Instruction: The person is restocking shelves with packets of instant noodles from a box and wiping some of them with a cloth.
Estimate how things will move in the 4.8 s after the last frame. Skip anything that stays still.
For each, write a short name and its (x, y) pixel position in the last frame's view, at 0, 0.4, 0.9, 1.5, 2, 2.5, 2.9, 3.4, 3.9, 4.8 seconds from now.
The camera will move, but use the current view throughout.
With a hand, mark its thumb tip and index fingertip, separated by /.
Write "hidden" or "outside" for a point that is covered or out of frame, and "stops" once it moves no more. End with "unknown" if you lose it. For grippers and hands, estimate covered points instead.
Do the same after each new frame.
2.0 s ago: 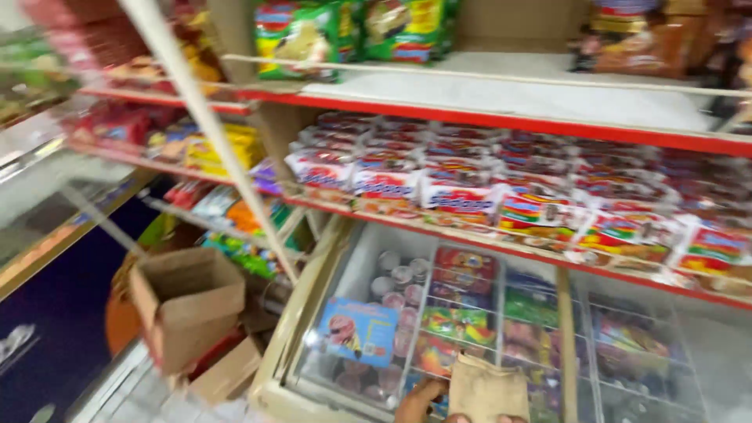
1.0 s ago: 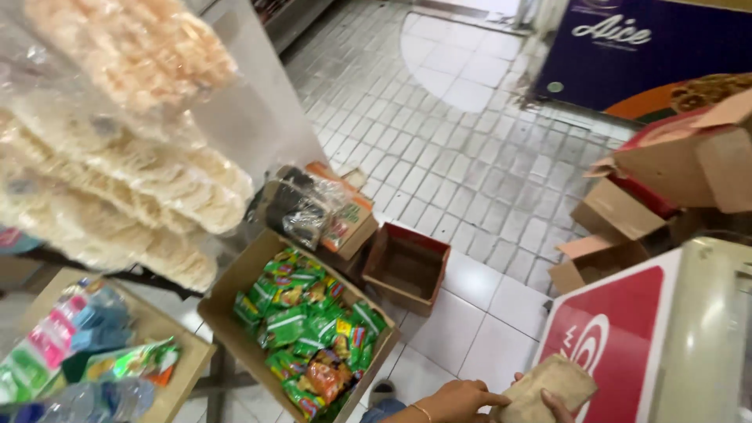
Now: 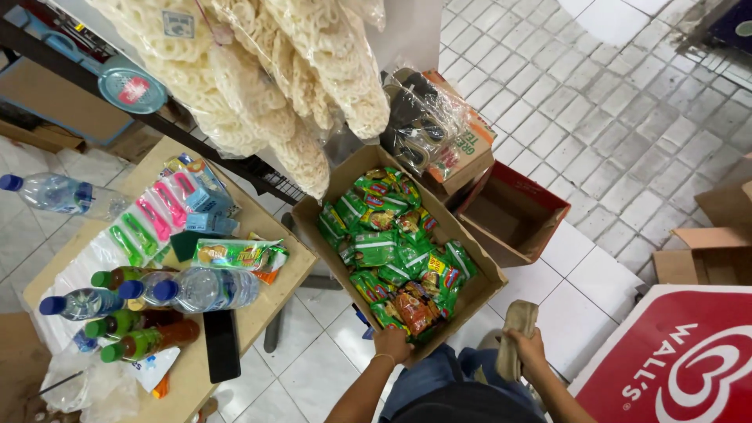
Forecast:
beige cloth: (515, 338) (472, 322) (441, 330) (437, 319) (435, 280) (465, 261) (500, 273) (525, 297) (534, 304) (532, 276)
black and orange Sedaap noodle packet: (414, 311) (414, 311) (409, 324) (404, 306) (402, 279) (455, 274) (484, 279) (509, 270) (534, 284) (498, 295)
left hand: (411, 347)/(403, 342) (391, 326)/(387, 319) (411, 310)/(393, 310) (405, 294)/(392, 290) (401, 266)/(398, 265) (439, 258)/(449, 260) (462, 248)/(462, 259) (461, 234)/(468, 253) (491, 243)/(493, 230) (473, 266)/(499, 255)
right hand: (509, 332)/(518, 326) (470, 319)/(475, 310) (442, 319)/(439, 324) (436, 314)/(433, 314) (428, 301)/(445, 271) (459, 290)/(466, 259) (485, 290)/(494, 268) (518, 297)/(520, 286) (546, 294)/(511, 276) (508, 297)/(522, 274)

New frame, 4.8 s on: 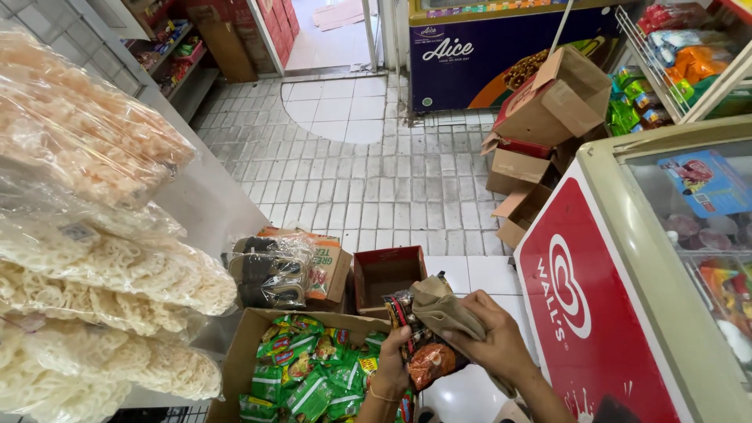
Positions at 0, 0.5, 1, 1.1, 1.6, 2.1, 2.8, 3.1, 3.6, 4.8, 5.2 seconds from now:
beige cloth: (447, 311) (444, 333) (566, 345) (618, 362) outside outside outside outside outside hidden hidden
black and orange Sedaap noodle packet: (419, 341) (428, 313) (512, 309) (562, 323) outside outside outside outside outside hidden hidden
left hand: (410, 332)/(425, 310) (410, 305)/(426, 308) (477, 280)/(516, 277) (510, 283)/(544, 274) outside outside outside outside outside unknown
right hand: (440, 339)/(441, 314) (457, 358)/(446, 332) (540, 357)/(576, 341) (585, 377)/(617, 377) outside outside outside outside outside unknown

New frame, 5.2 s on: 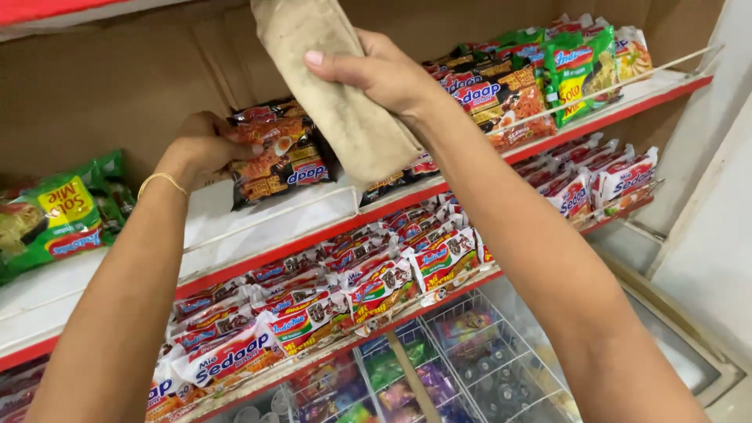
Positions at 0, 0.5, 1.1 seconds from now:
beige cloth: (335, 88) (371, 94) (627, 315)
black and orange Sedaap noodle packet: (280, 159) (298, 155) (296, 158)
left hand: (253, 148)/(234, 139) (276, 158)/(259, 137) (283, 172)/(250, 133)
right hand: (317, 66)/(311, 60) (367, 61)/(355, 67) (683, 297)/(611, 234)

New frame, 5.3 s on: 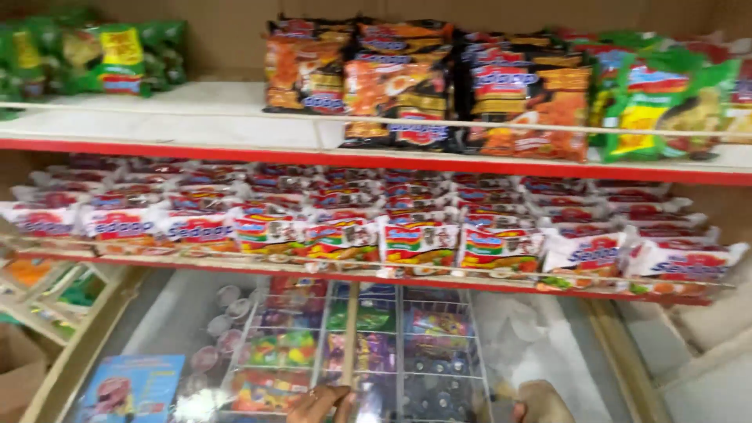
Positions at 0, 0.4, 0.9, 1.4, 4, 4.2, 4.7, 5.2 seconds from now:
beige cloth: (543, 404) (459, 419) outside outside outside outside outside (153, 342)
left hand: (351, 393)/(346, 390) (252, 416)/(253, 410) unknown

